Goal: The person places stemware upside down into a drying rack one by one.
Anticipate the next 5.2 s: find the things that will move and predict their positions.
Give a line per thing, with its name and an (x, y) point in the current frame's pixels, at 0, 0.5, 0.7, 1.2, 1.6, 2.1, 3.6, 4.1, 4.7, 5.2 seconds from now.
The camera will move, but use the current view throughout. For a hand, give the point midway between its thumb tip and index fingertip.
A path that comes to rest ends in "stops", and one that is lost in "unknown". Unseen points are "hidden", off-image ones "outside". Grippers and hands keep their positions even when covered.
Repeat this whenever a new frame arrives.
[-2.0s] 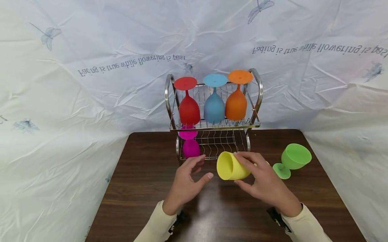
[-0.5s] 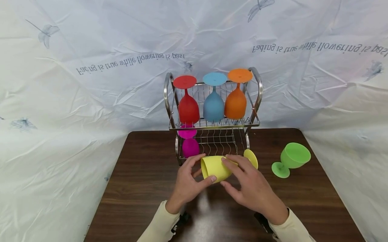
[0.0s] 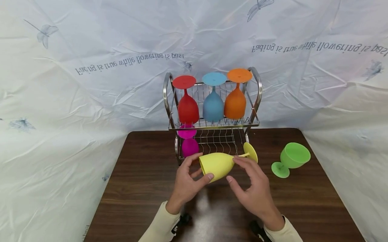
yellow plastic goblet: (224, 164) (226, 161) (227, 161) (229, 160) (228, 161) (227, 161) (212, 153) (211, 150) (210, 148) (209, 144)
left hand: (209, 165) (210, 164) (211, 165) (211, 165) (211, 165) (203, 163) (178, 147) stops
right hand: (232, 170) (237, 165) (236, 164) (232, 164) (231, 164) (228, 163) (213, 156) (212, 152) (211, 150) (211, 145)

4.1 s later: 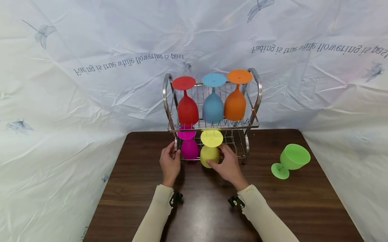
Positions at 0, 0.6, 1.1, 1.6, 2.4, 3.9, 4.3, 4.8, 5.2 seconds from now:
yellow plastic goblet: (210, 151) (209, 149) (209, 145) stops
right hand: (211, 154) (211, 151) (211, 146) (210, 144) (211, 145) (291, 168) (302, 167) (301, 160) (300, 159)

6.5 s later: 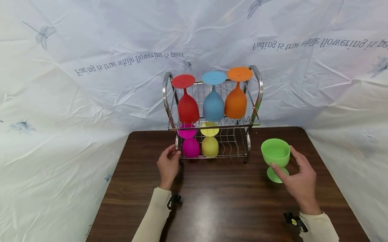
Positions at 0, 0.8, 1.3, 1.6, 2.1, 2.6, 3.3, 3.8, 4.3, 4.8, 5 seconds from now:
green plastic goblet: (276, 159) (243, 168) (229, 176) (229, 177) (227, 176) (227, 171) (229, 165) (235, 170) (233, 170) (232, 166) (235, 163)
left hand: (178, 149) (205, 164) (218, 170) (220, 173) (218, 172) (213, 168) (211, 167) (216, 172) (214, 171) (209, 168) (203, 165)
right hand: (284, 158) (245, 169) (227, 179) (222, 180) (220, 180) (224, 177) (243, 172) (242, 170) (237, 172) (236, 170) (238, 168)

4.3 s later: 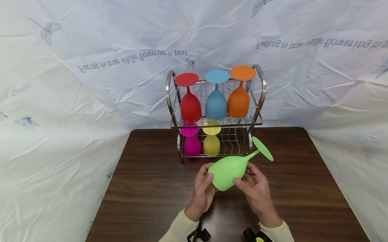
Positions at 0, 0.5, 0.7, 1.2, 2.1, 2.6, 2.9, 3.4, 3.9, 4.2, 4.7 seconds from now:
green plastic goblet: (235, 169) (234, 165) (237, 162) (239, 153) (236, 147) (234, 147) (234, 146) (234, 142) stops
left hand: (216, 169) (211, 166) (205, 164) (186, 154) (179, 145) stops
right hand: (239, 171) (238, 168) (240, 166) (244, 156) (238, 149) (237, 149) (238, 147) (238, 142) stops

